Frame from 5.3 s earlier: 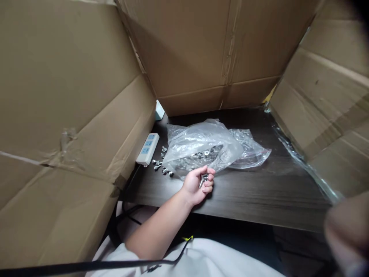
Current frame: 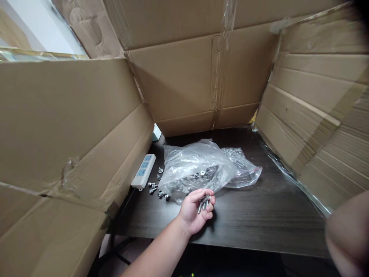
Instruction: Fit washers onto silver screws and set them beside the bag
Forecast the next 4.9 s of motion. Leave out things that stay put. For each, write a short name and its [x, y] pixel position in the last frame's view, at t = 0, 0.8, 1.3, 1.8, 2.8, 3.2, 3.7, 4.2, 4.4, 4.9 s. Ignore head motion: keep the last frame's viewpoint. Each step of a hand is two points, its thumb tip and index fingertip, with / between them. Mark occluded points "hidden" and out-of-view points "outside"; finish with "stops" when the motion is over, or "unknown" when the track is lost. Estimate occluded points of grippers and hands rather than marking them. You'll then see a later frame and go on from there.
clear plastic bag of washers: [197, 168] [197, 168] [197, 168] [197, 168] [197, 168] [197, 168] [197, 168] [188, 163] [190, 157] [189, 164]
handful of silver screws: [204, 203] [196, 181] [194, 181] [199, 185] [198, 189] [198, 191] [196, 188] hidden hidden hidden
silver screw: hidden hidden hidden hidden hidden hidden [199, 178] [207, 183] [207, 185] [206, 191]
left hand: [206, 190]/[211, 192] [195, 171]/[202, 171] [194, 171]/[201, 171] [199, 178]/[207, 174] [203, 179]/[207, 177] [207, 181]/[206, 181] [203, 178]/[205, 181] [207, 184]/[207, 182] [208, 186]/[207, 183] [205, 194]/[207, 190]

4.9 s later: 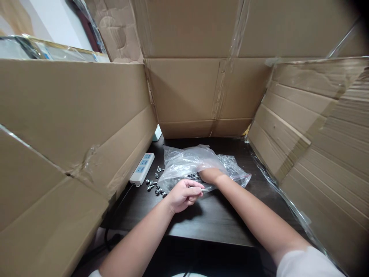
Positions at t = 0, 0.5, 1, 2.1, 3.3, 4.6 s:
silver screw: [204, 190] [195, 179] [195, 179] [194, 179] [196, 180] [199, 182]
left hand: [202, 192]/[204, 190] [197, 180]/[196, 177] [196, 179]/[195, 176] [195, 179]/[194, 179] [197, 178]/[196, 178] [198, 182]/[201, 181]

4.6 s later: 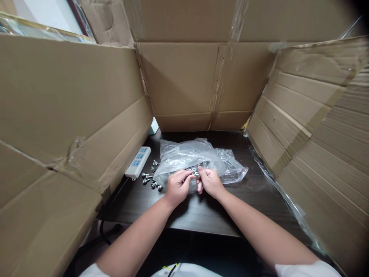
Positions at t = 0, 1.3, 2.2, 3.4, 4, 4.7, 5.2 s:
right hand: [199, 166]/[198, 181] [197, 175]/[196, 175] [198, 173]/[196, 175] [199, 168]/[199, 180] stops

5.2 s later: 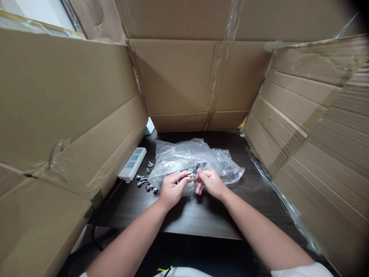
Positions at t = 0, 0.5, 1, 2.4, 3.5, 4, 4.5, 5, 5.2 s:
right hand: [197, 170]/[195, 182] [194, 178]/[193, 182] [194, 181]/[193, 174] [193, 177]/[193, 180] [193, 179]/[193, 176] [194, 175]/[195, 180] [198, 169]/[197, 180] [199, 167]/[199, 180] [195, 178]/[194, 176]

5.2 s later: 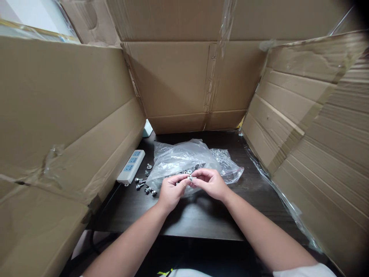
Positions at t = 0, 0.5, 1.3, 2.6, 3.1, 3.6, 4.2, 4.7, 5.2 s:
silver screw: [191, 178] [191, 178] [191, 178] [191, 178] [193, 180] [194, 184] [193, 183] [166, 177] [142, 172]
left hand: [190, 180]/[191, 176] [190, 181]/[192, 177] [191, 183]/[193, 179] [190, 182]/[192, 178] [192, 186]/[197, 180] [193, 190]/[199, 183] [193, 186]/[198, 183] unknown
right hand: [193, 180]/[193, 177] [194, 180]/[192, 178] [192, 179]/[194, 185] [193, 180]/[192, 179] [192, 176]/[197, 187] [192, 181]/[199, 189] [192, 176]/[198, 188] [199, 167]/[201, 181] [198, 167]/[201, 182]

